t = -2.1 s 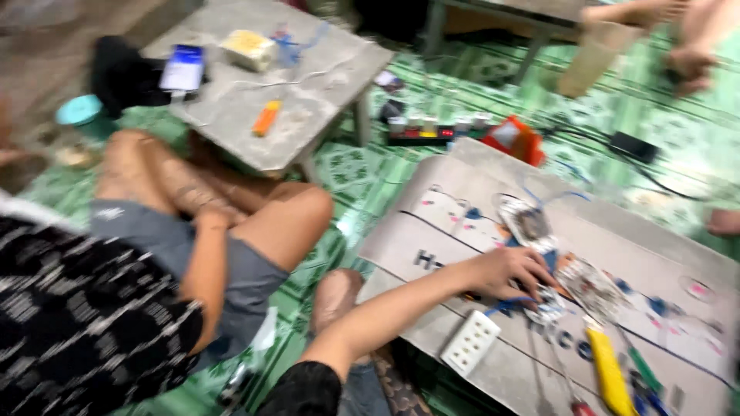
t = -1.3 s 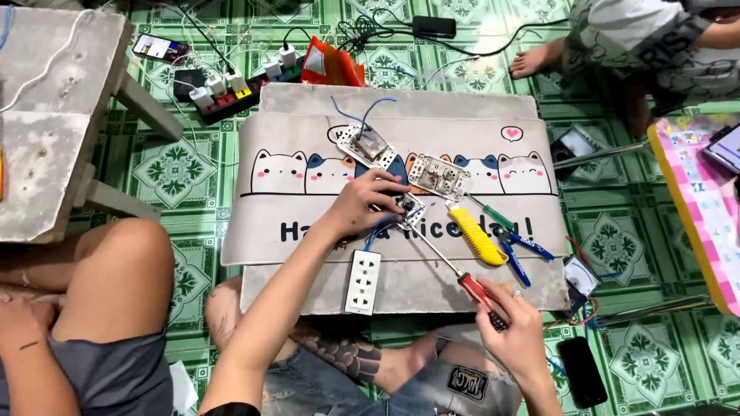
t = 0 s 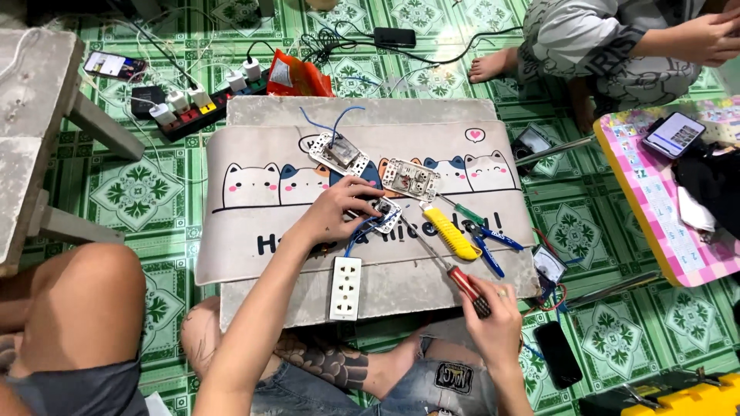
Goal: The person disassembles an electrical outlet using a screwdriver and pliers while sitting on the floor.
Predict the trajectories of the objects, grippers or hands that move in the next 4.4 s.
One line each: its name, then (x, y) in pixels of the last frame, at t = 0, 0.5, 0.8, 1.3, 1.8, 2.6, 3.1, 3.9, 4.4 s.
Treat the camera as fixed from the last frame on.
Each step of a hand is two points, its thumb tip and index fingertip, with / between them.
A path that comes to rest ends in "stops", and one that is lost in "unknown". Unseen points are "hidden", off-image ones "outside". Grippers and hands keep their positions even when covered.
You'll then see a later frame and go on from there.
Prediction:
small green screwdriver: (459, 209) (459, 209) (459, 209) (459, 209) (459, 209) (459, 209) (459, 209) (459, 210) (473, 199)
left hand: (365, 215)/(380, 216) (368, 219)/(377, 218) (376, 223)/(378, 218) (377, 221)/(378, 217) (378, 222)/(380, 216) (377, 223)/(378, 216) (379, 221)/(379, 216) stops
right hand: (463, 295)/(471, 275) (413, 254)/(410, 250) (403, 244)/(401, 240) (412, 246)/(411, 238) (396, 233)/(399, 227) (380, 223)/(384, 222) (384, 225)/(384, 222) (478, 222)/(473, 213) (475, 204)/(471, 195)

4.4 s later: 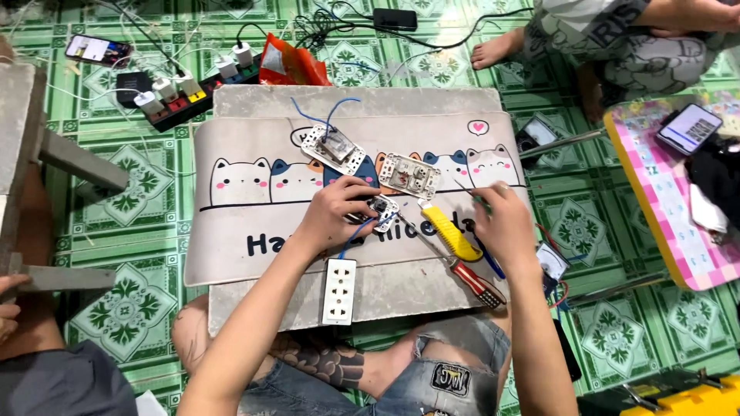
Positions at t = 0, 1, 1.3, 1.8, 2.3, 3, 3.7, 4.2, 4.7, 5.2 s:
small green screwdriver: (475, 196) (411, 232) (410, 230) (407, 228) (404, 232) (401, 228) stops
right hand: (477, 203)/(473, 194) (403, 232)/(403, 229) (404, 232)/(403, 228) (403, 232)/(402, 226) (403, 232)/(402, 229) (401, 232)/(399, 228) (392, 228)/(395, 229) (390, 227)/(394, 224) stops

